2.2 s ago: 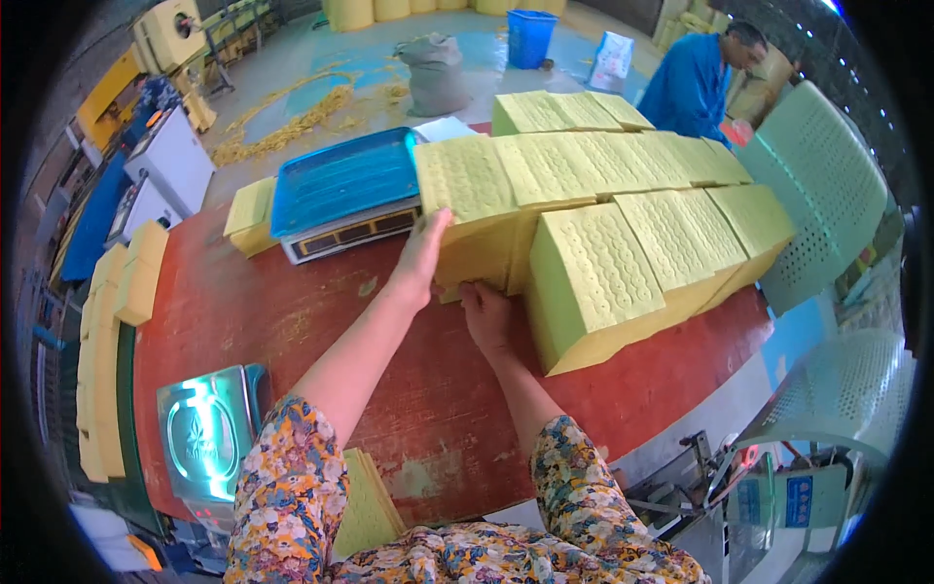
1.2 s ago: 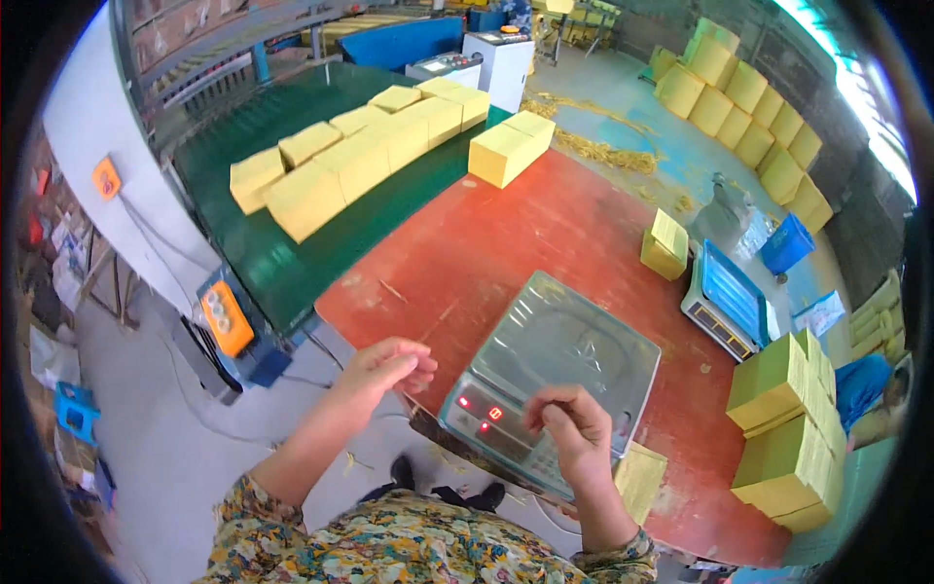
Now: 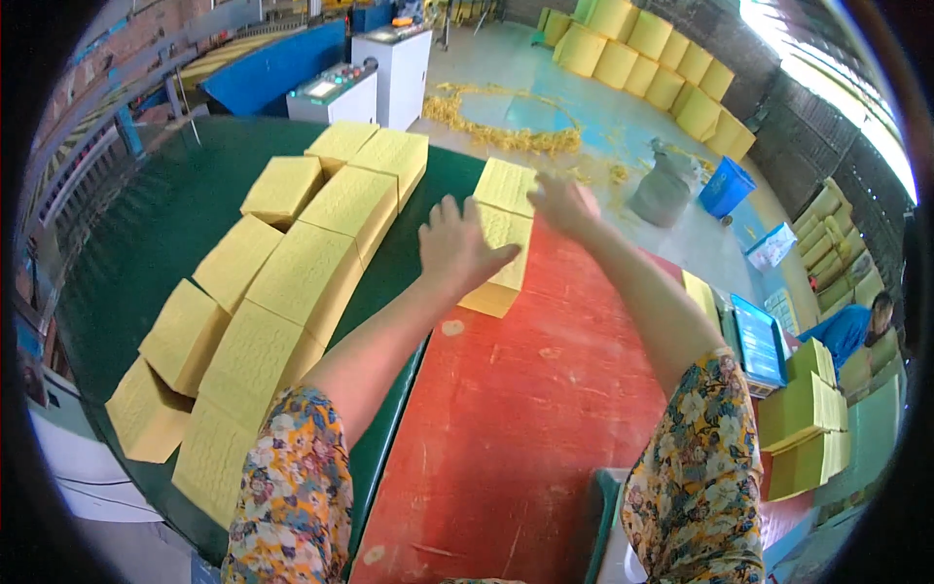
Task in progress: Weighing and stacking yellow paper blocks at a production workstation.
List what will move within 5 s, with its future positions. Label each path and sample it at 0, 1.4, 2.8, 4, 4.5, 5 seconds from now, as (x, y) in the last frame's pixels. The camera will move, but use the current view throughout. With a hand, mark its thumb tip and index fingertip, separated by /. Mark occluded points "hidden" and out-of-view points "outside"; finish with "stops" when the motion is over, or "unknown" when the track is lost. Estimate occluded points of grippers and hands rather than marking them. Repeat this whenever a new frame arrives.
yellow paper block: (493, 263) (510, 572) (710, 516) (710, 534) (698, 541) (698, 541)
yellow paper block: (506, 188) (539, 512) (617, 583) (543, 533) outside outside
left hand: (510, 246)/(468, 200) outside/(503, 567) (686, 542)/(711, 513) (584, 477)/(565, 456) outside outside
right hand: (529, 193)/(542, 181) (531, 500)/(552, 464) (741, 567)/(754, 548) (669, 582)/(684, 566) (540, 579)/(540, 562) outside/(528, 580)

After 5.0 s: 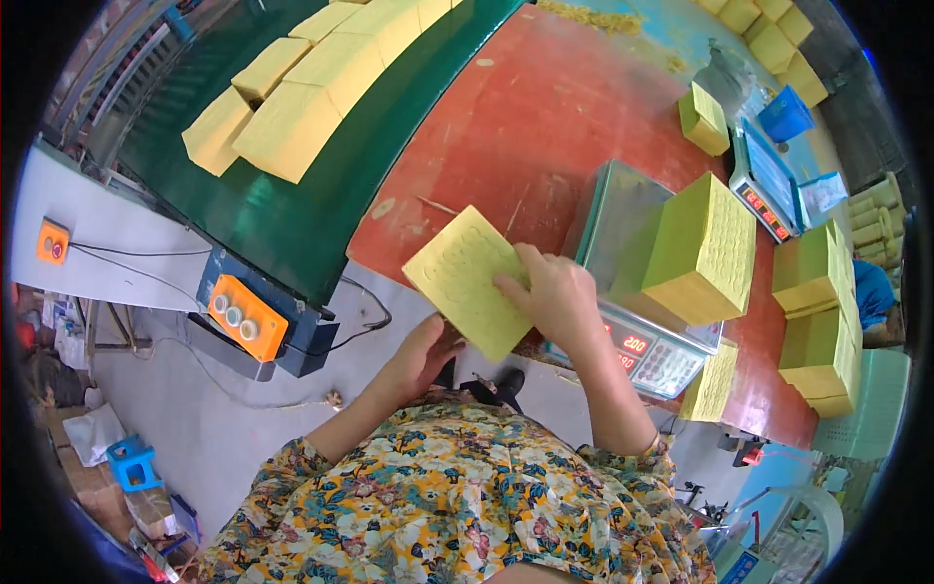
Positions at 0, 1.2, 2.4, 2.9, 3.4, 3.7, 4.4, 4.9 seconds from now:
yellow paper block: (700, 251) (700, 251) (681, 274) (699, 275) (703, 275) (703, 275) (703, 275) (696, 284)
yellow paper block: (470, 283) (769, 221) (730, 202) (750, 209) (746, 227) (746, 227) (746, 227) (744, 209)
left hand: (437, 320)/(464, 311) (774, 184)/(749, 184) (696, 194)/(693, 188) (686, 231)/(683, 219) (494, 348)/(534, 337) (518, 364)/(552, 370) (534, 332)/(564, 343) (652, 174)/(658, 174)
right hand: (506, 282)/(522, 256) (781, 239)/(758, 227) (757, 238)/(734, 219) (755, 288)/(740, 260) (670, 449)/(660, 432) (641, 466)/(632, 454) (645, 439)/(634, 429) (733, 309)/(724, 288)

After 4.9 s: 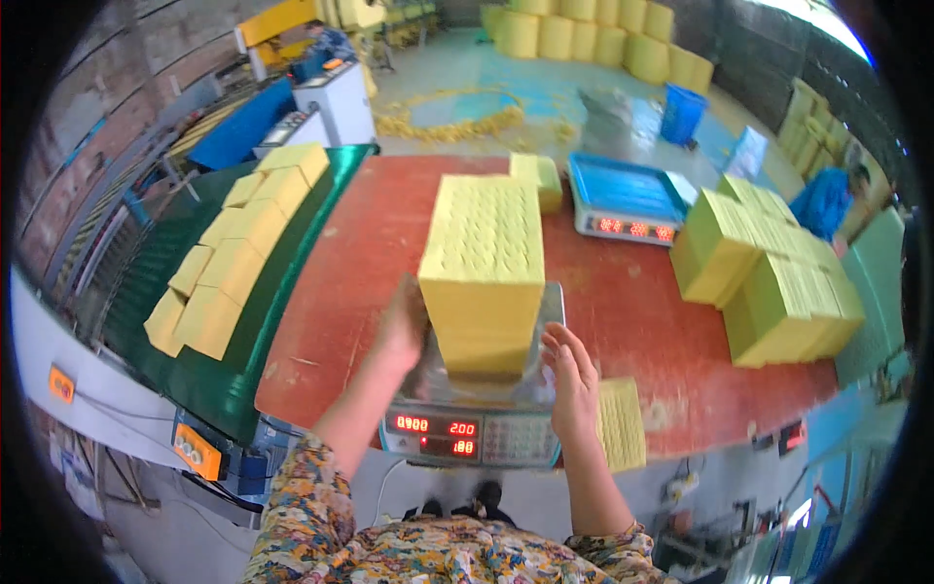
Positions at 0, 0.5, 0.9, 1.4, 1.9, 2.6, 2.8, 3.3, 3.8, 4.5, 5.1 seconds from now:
yellow paper block: (485, 350) (479, 408) (518, 409) (597, 390) (723, 351) (721, 357) (723, 348) (719, 331) stops
yellow paper block: (483, 258) (491, 309) (517, 321) (579, 325) (719, 297) (739, 298) (737, 289) (747, 288) stops
left hand: (402, 279)/(427, 272) (443, 340)/(456, 324) (434, 266)/(474, 263) (513, 287)/(532, 292) (709, 299)/(698, 307) (735, 305)/(710, 304) (736, 295)/(712, 295) (633, 427)/(628, 400) (272, 541)/(290, 521) (164, 361)/(163, 359) (205, 316)/(216, 321)
right hand: (555, 352)/(542, 336) (555, 376)/(546, 354) (554, 417)/(545, 408) (598, 402)/(568, 398) (718, 358)/(698, 355) (703, 374)/(698, 372) (702, 368)/(698, 364) (633, 429)/(622, 429) (349, 523)/(340, 523) (280, 433)/(274, 438) (239, 380)/(239, 376)

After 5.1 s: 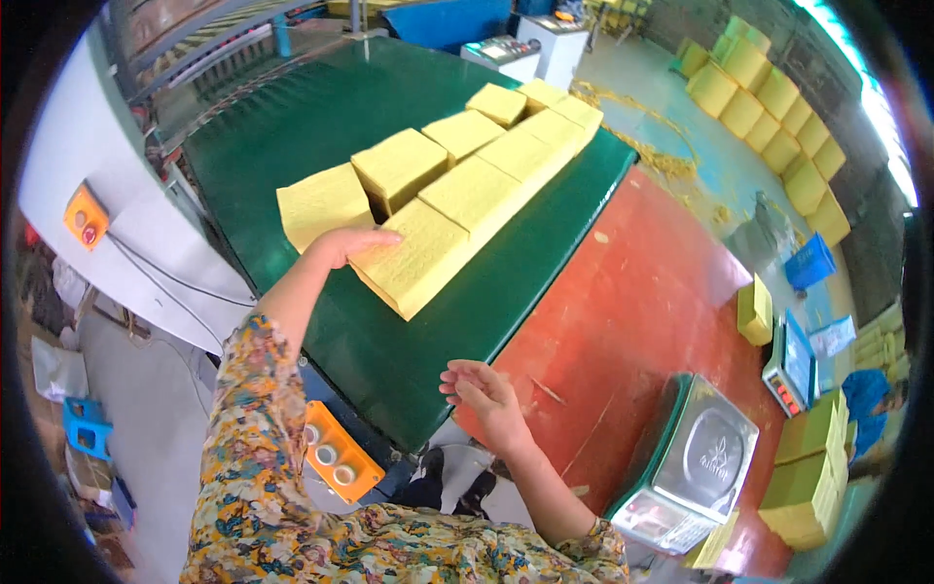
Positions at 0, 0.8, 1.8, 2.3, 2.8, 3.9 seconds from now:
yellow paper block: (410, 258) (543, 464) (711, 431) (722, 449) (733, 444) (733, 444)
yellow paper block: (473, 201) (473, 201) (473, 201) (473, 201) (470, 211) (537, 439)
left hand: (403, 239)/(404, 245) (532, 436)/(533, 430) (714, 423)/(716, 434) (561, 294)/(550, 281) (471, 199)/(457, 197) (479, 456)/(466, 441)
right hand: (462, 384)/(453, 370) (558, 520)/(549, 490) (752, 466)/(762, 448) (737, 454)/(746, 430) (598, 357)/(589, 316) (552, 445)/(574, 422)

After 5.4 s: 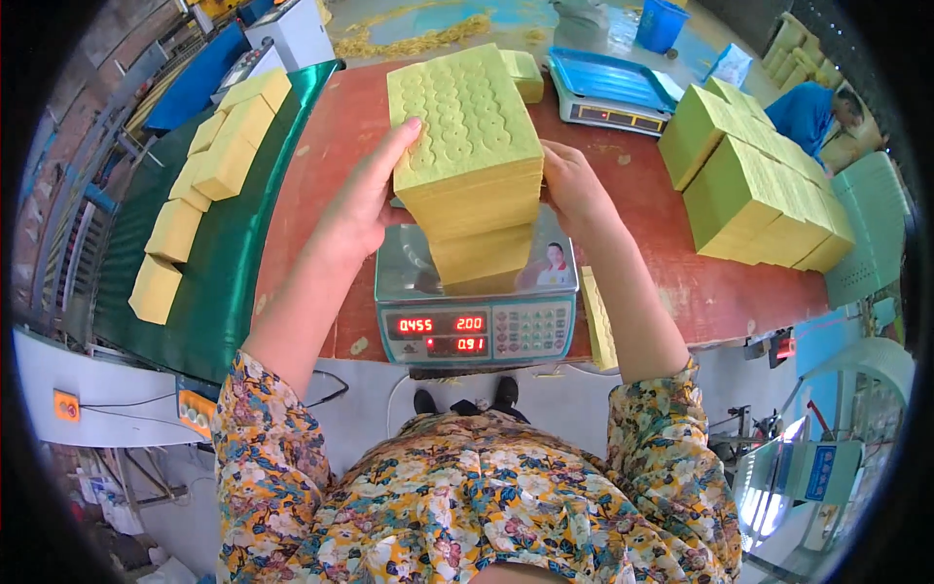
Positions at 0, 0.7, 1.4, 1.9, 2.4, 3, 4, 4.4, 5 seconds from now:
yellow paper block: (477, 248) (477, 248) (479, 231) (468, 227) (468, 227) (468, 227) (512, 271) (523, 280) (657, 238)
yellow paper block: (464, 140) (465, 150) (477, 139) (465, 161) (465, 161) (465, 161) (507, 184) (520, 190) (678, 173)
left hand: (411, 118)/(436, 134) (389, 143)/(414, 152) (430, 158)/(452, 156) (304, 291)/(355, 281) (323, 284)/(373, 283) (333, 230)/(377, 228) (420, 146)/(464, 144) (476, 153)/(492, 165) (671, 157)/(664, 171)
right hand: (526, 140)/(504, 149) (524, 158)/(507, 162) (528, 162)/(514, 153) (568, 339)/(563, 305) (565, 347)/(559, 315) (572, 297)/(562, 273) (566, 288)/(565, 268) (568, 286)/(549, 280) (688, 235)/(670, 233)

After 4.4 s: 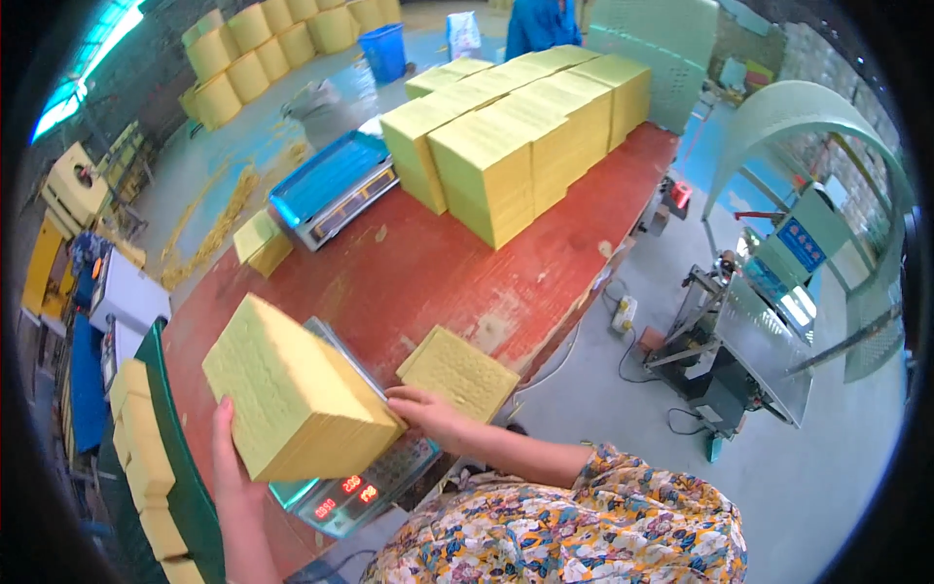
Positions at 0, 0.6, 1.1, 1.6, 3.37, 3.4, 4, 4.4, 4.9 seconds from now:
yellow paper block: (355, 426) (451, 272) (471, 253) (468, 234) stops
yellow paper block: (274, 390) (405, 219) (436, 194) (439, 201) stops
left hand: (222, 403)/(250, 385) (376, 224)/(393, 230) (437, 204)/(408, 212) (307, 511)/(293, 504) outside outside outside outside outside
right hand: (389, 401)/(382, 400) (472, 244)/(459, 256) (515, 265)/(500, 264) (413, 363)/(395, 364) outside outside outside outside (277, 573)/(256, 559)

